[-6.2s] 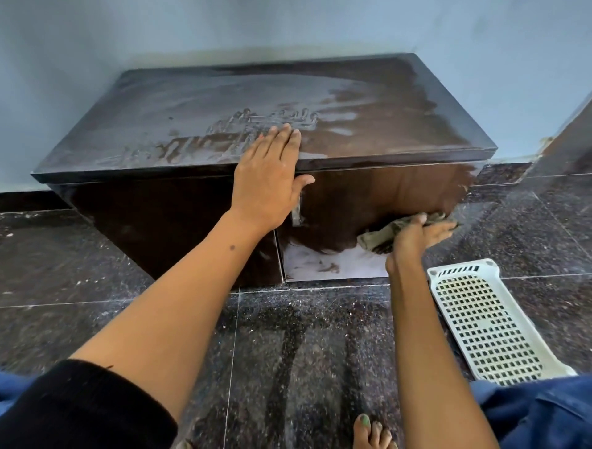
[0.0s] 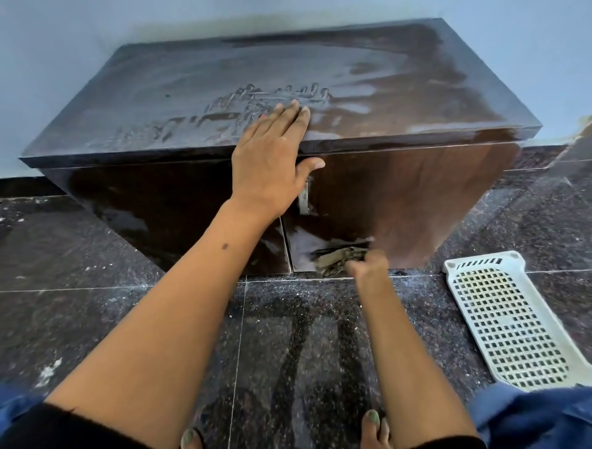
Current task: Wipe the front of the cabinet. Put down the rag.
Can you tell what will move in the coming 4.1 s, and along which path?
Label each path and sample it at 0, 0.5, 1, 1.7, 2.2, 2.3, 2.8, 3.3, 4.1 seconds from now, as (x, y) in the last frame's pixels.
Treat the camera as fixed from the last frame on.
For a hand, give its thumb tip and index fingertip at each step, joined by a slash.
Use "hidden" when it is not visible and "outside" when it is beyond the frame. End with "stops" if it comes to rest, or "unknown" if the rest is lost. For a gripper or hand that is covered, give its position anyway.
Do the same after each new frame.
olive green checked rag: hidden (325, 252) (301, 225) (306, 240) (330, 249) (324, 248) (362, 265) (396, 313) (443, 294)
left hand: (322, 153)/(304, 98) (322, 151)/(304, 97) (287, 163)/(271, 97) (289, 163)/(271, 99) (291, 162)/(269, 100) (292, 162)/(271, 101) (292, 163)/(271, 99) (288, 166)/(273, 102) (434, 270)/(429, 275)

